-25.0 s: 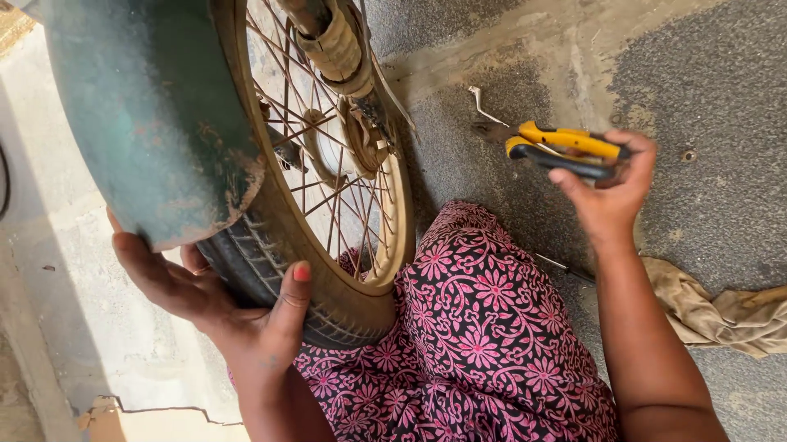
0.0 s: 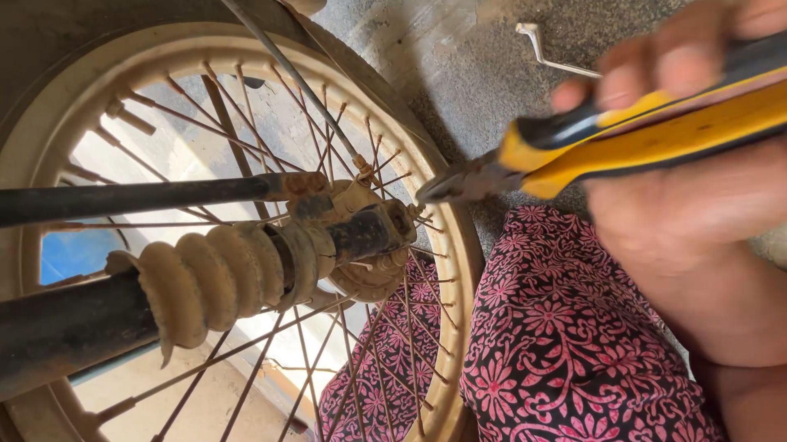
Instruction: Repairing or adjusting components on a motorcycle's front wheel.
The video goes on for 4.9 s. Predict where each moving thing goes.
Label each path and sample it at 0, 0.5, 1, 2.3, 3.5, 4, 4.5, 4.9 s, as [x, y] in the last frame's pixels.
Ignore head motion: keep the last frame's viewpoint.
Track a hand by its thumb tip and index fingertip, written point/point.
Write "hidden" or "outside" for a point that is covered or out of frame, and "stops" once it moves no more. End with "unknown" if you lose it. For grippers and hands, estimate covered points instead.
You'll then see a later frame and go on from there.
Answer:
yellow and black pliers: [578, 147] [652, 173] [709, 246] hidden hidden hidden hidden hidden
metal axle bolt: hidden hidden hidden [330, 278] [339, 271] [330, 280] [320, 291] [332, 279]
right hand: [771, 121]/[649, 144] [655, 170]/[621, 158] [576, 250]/[597, 232] outside outside outside outside/[435, 388] [440, 406]/[417, 359]

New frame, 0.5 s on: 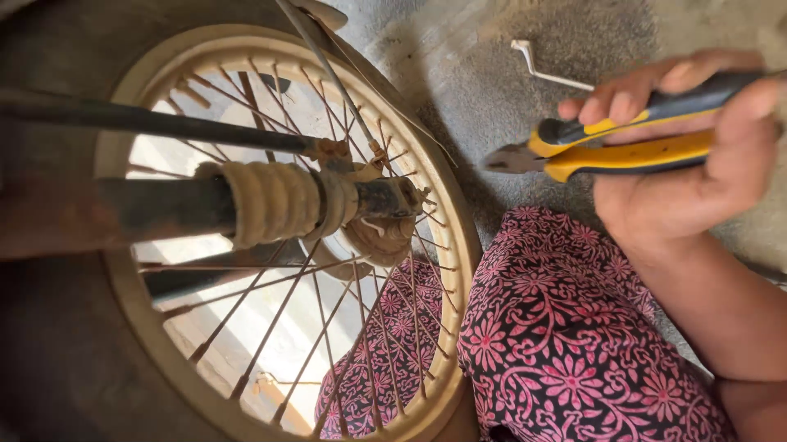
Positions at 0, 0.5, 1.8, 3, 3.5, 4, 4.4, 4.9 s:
yellow and black pliers: [596, 140] [663, 224] hidden hidden hidden hidden hidden hidden
right hand: [597, 135]/[573, 132] [549, 235]/[567, 217] outside [413, 421]/[483, 366] outside/[463, 412] [429, 400]/[419, 347] [424, 369]/[403, 333] [435, 352]/[421, 322]

